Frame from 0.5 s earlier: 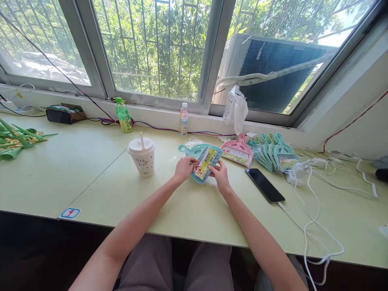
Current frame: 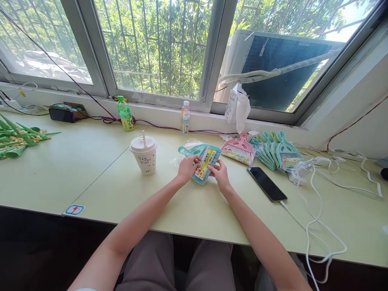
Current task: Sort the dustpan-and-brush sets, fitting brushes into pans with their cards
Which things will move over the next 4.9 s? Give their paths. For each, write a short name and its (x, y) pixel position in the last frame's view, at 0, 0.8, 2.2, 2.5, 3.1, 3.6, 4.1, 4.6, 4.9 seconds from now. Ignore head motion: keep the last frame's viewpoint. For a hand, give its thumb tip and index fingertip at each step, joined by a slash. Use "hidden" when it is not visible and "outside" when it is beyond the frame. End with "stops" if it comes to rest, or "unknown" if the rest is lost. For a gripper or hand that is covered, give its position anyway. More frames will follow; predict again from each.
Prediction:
teal dustpan-and-brush set in clear wrapper: (204, 160) (204, 161) (198, 165) (197, 165) (206, 156) (209, 154) (210, 153) stops
left hand: (200, 163)/(201, 162) (198, 168)/(206, 164) (197, 163)/(200, 154) (198, 164)/(200, 154) (201, 159)/(198, 146) (203, 158)/(205, 157) (203, 158)/(207, 158) (216, 178)/(217, 168) (214, 172)/(217, 168)
right hand: (207, 165)/(212, 162) (206, 165)/(210, 162) (203, 169)/(205, 163) (203, 169)/(205, 164) (211, 163)/(214, 159) (214, 161)/(218, 158) stops

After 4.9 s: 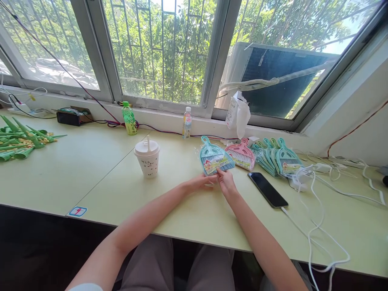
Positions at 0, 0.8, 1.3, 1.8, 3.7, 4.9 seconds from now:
teal dustpan-and-brush set in clear wrapper: (214, 159) (209, 161) (199, 156) (203, 163) (204, 153) (204, 143)
left hand: (215, 177)/(218, 172) (207, 169)/(205, 167) (194, 162)/(194, 159) (196, 167)/(199, 165) (183, 156)/(183, 154) (187, 162)/(189, 164)
right hand: (216, 167)/(219, 165) (212, 170)/(214, 167) (223, 166)/(223, 158) (220, 164)/(218, 164) (212, 159)/(214, 155) unknown

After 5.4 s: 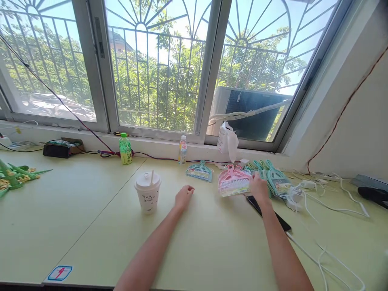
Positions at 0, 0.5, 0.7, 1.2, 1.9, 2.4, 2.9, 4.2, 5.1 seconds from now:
pink dustpan: (235, 182) (200, 188) (200, 184) (205, 186) (207, 189) (213, 200) (230, 183) (205, 197) (213, 212)
pink brush with white bristles: (234, 179) (199, 185) (198, 182) (203, 183) (206, 187) (211, 199) (228, 181) (203, 194) (212, 207)
colorful printed label card: (235, 190) (202, 200) (205, 193) (215, 194) (223, 196) (233, 201) (242, 189) (241, 197) (259, 198)
clear plastic bag: (235, 181) (200, 188) (200, 184) (203, 185) (204, 188) (200, 202) (191, 195) (175, 174) (175, 174)
left hand: (193, 189)/(195, 191) (196, 188)/(195, 184) (193, 186)/(191, 181) (194, 185)/(197, 184) (187, 179)/(189, 181) (193, 185)/(194, 187) (176, 180)/(177, 181) (194, 183)/(198, 187) (208, 190)/(210, 195)
right hand: (250, 178)/(249, 178) (207, 195)/(205, 193) (203, 199)/(202, 202) (212, 190)/(213, 188) (215, 189)/(216, 186) (218, 195)/(216, 189) (233, 185)/(237, 183) (233, 192)/(235, 180) (214, 191)/(213, 199)

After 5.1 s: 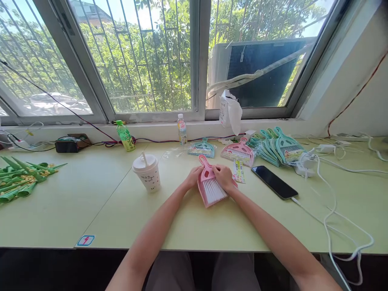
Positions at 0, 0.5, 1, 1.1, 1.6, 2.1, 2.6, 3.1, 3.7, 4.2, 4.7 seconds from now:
pink dustpan: (210, 186) (206, 183) (196, 172) (197, 172) (201, 176) (226, 189) (225, 190) (226, 187) (221, 191) (221, 189) (215, 175)
pink brush with white bristles: (210, 182) (205, 180) (241, 161) (240, 164) (232, 180) (223, 181) (223, 185) (224, 183) (220, 187) (221, 186) (213, 171)
left hand: (205, 166)/(209, 170) (199, 165)/(203, 171) (186, 161)/(189, 165) (184, 162)/(187, 166) (187, 167)/(187, 172) (201, 175)/(200, 181) (203, 177)/(209, 175) (202, 176)/(208, 174) (202, 177)/(209, 176) (202, 178)/(206, 176) (211, 169)/(214, 167)
right hand: (213, 166)/(213, 174) (207, 168)/(208, 171) (239, 148)/(233, 157) (238, 152)/(238, 160) (228, 172)/(230, 172) (219, 172)/(220, 171) (215, 178)/(215, 177) (216, 177)/(215, 176) (213, 180)/(214, 179) (213, 181)/(214, 179) (213, 162)/(214, 162)

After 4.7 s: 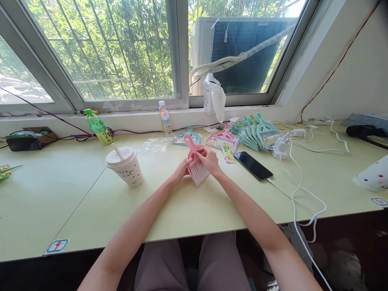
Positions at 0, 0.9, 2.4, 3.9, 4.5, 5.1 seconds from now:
pink dustpan: (198, 165) (187, 156) (186, 153) (198, 152) (195, 156) (193, 155)
pink brush with white bristles: (196, 161) (185, 154) (184, 151) (196, 151) (193, 156) (191, 154)
colorful printed label card: (227, 153) hidden (186, 158) (200, 154) (197, 157) (194, 158)
clear plastic bag: (155, 145) (155, 145) (155, 145) (173, 158) (162, 153) (162, 147)
left hand: (193, 159)/(197, 156) (181, 158)/(181, 152) (188, 163)/(182, 150) (156, 159)/(163, 158) (165, 161)/(166, 158) (160, 153)/(163, 149)

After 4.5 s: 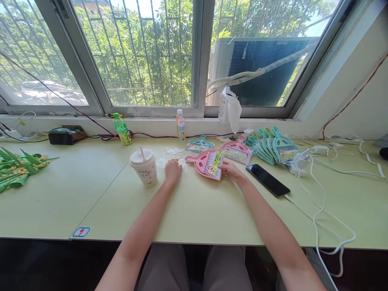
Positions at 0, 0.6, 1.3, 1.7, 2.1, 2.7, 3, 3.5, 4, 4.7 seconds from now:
pink dustpan: (208, 163) (207, 162) (204, 157) (207, 157) (209, 156) (202, 166) (203, 164) (203, 156) (207, 153) (201, 155)
pink brush with white bristles: (206, 162) (205, 161) (202, 155) (205, 154) (207, 154) (200, 164) (201, 162) (201, 153) (205, 151) (199, 153)
colorful printed label card: (215, 164) (213, 164) (209, 161) (213, 160) (216, 159) (209, 166) (210, 166) (209, 160) (213, 158) (207, 160)
clear plastic bag: (176, 157) (178, 152) (182, 145) (184, 144) (185, 143) (176, 157) (180, 152) (182, 137) (182, 137) (198, 144)
left hand: (179, 165)/(180, 163) (176, 157)/(178, 153) (196, 165)/(196, 157) (198, 167)/(194, 163) (192, 170)/(194, 169) (186, 165)/(181, 157) (179, 161)/(182, 154) (186, 157)/(181, 146) (176, 154)/(172, 151) (195, 159)/(197, 158)
right hand: (217, 167)/(216, 163) (215, 166)/(214, 162) (211, 163)/(211, 159) (213, 163)/(214, 159) (215, 162)/(216, 158) (212, 169)/(211, 164) (211, 167)/(211, 163) (209, 164)/(210, 160) (213, 161)/(213, 157) (208, 163)/(209, 160)

